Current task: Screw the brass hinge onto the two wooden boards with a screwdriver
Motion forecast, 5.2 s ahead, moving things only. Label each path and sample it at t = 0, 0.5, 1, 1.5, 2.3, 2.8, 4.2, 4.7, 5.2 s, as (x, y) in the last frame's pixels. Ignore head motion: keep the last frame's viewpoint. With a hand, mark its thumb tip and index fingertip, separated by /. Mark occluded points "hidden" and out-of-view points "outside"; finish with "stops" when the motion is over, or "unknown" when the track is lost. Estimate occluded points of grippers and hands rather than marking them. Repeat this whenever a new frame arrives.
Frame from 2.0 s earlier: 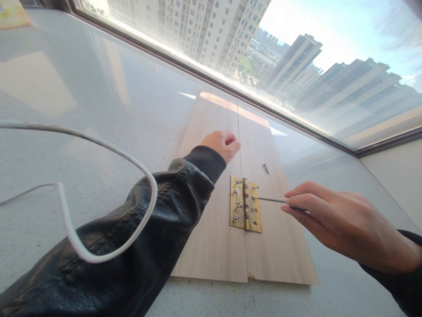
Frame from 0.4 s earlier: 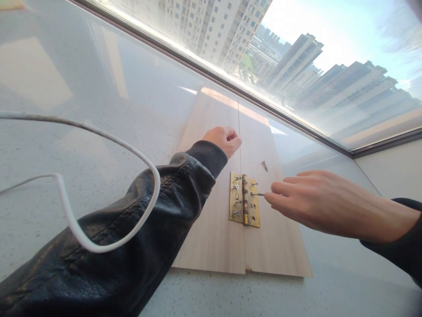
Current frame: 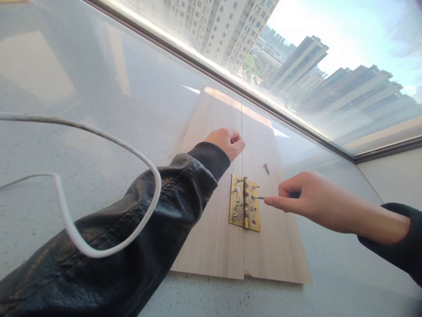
black-handled screwdriver: (278, 198) (288, 203) (290, 201) (286, 202) (285, 203) (273, 200) (279, 197) (281, 202) (274, 199)
right hand: (265, 199)/(299, 208) (285, 205)/(284, 209) (292, 210)/(293, 209) (277, 199)/(294, 217) (273, 206)/(295, 217) (292, 200)/(290, 212) (268, 197)/(292, 206) (288, 206)/(289, 216) (277, 197)/(287, 205)

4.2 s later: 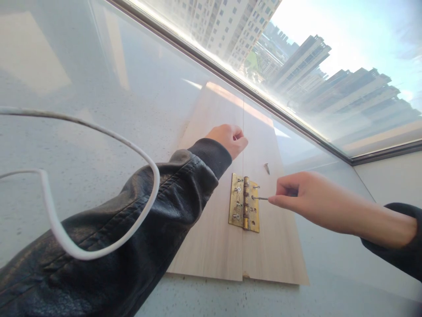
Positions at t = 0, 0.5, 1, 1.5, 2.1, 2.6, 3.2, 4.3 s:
black-handled screwdriver: (280, 196) (282, 202) (274, 198) (283, 205) (287, 201) (277, 203) (287, 201) (285, 198)
right hand: (268, 196)/(293, 206) (289, 206)/(289, 217) (277, 197)/(288, 205) (291, 209)/(295, 224) (267, 192)/(292, 208) (289, 214)/(291, 223) (268, 188)/(292, 206) (282, 204)/(290, 204)

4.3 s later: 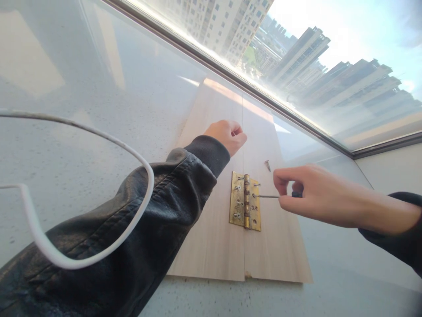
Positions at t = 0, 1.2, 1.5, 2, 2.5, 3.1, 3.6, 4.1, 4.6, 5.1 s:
black-handled screwdriver: (286, 195) (273, 198) (280, 199) (291, 203) (291, 207) (305, 203) (295, 198) (294, 196) (292, 195) (289, 196)
right hand: (283, 201)/(292, 201) (289, 200)/(288, 211) (273, 199)/(290, 208) (293, 217)/(269, 205) (278, 208)/(282, 208) (297, 203)/(304, 212) (289, 197)/(294, 205) (290, 197)/(294, 205) (281, 197)/(291, 207) unknown

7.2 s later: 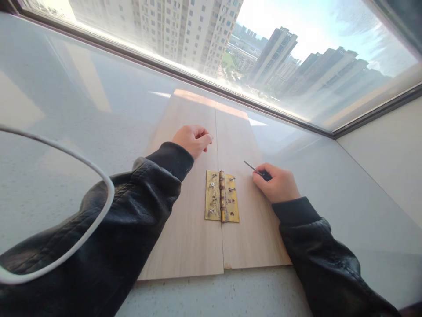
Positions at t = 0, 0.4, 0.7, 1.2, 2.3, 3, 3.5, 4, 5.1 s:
black-handled screwdriver: (261, 173) (268, 193) (254, 197) (251, 196) (251, 198) (254, 200) stops
silver screw: (248, 179) (252, 191) (241, 200) (238, 199) stops
right hand: (254, 174)/(254, 176) (256, 190)/(253, 193) (243, 198)/(242, 201) (240, 196)/(238, 199) (239, 197)/(240, 202) (238, 203)/(235, 194) (239, 203)/(239, 202) stops

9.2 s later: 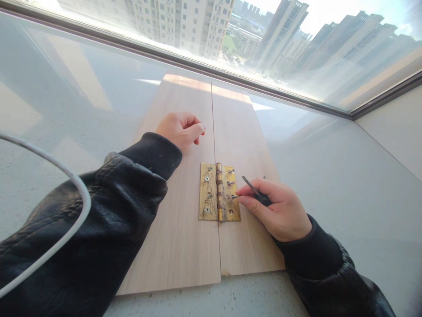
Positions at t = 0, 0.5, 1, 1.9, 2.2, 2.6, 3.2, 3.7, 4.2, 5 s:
black-handled screwdriver: (257, 195) (270, 183) (290, 176) (281, 184) (278, 186) (279, 185) (279, 191) (279, 193) stops
right hand: (240, 196)/(238, 198) (269, 190)/(268, 166) (295, 181)/(313, 158) (286, 187)/(309, 156) (282, 190)/(306, 158) (282, 191)/(309, 158) (282, 200)/(312, 163) (281, 200)/(313, 167) (311, 208)/(315, 170) (305, 204)/(309, 173)

